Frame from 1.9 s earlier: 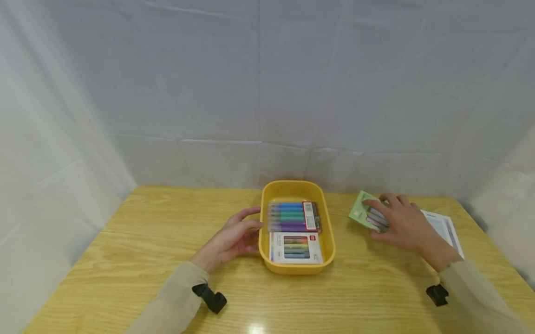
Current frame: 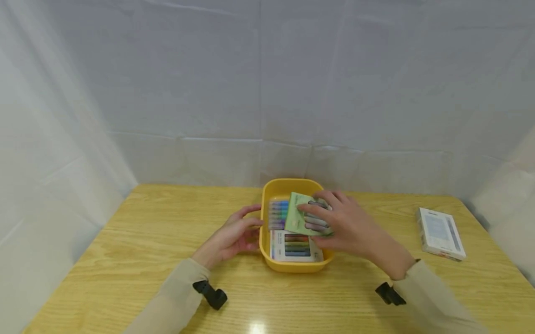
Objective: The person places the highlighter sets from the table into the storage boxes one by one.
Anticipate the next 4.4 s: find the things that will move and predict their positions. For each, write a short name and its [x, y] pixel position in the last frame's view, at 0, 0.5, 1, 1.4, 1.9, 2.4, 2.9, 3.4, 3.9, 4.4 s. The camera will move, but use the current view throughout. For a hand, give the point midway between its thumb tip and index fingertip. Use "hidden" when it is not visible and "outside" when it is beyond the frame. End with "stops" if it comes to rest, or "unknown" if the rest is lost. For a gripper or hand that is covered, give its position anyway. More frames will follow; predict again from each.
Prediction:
green panda highlighter box: [313, 217] [300, 230] [298, 233] [298, 236] [299, 238] stops
right hand: [297, 222] [283, 236] [283, 238] [283, 239] [284, 241] [284, 245] [284, 239] [295, 221] [321, 215] [341, 211]

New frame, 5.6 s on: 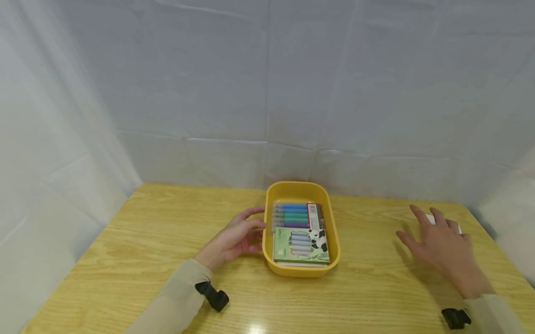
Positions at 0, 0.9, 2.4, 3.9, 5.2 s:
white highlighter box with purple stripe: [446, 239] [446, 239] [441, 231] [420, 215] [398, 204]
right hand: [391, 217] [414, 223] [418, 227] [397, 213] [378, 205]

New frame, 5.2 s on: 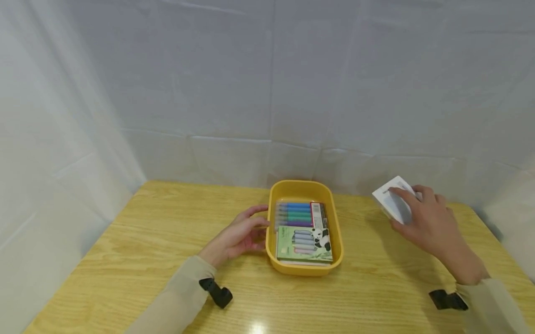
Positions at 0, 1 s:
white highlighter box with purple stripe: [402, 204] [383, 195]
right hand: [381, 205] [364, 197]

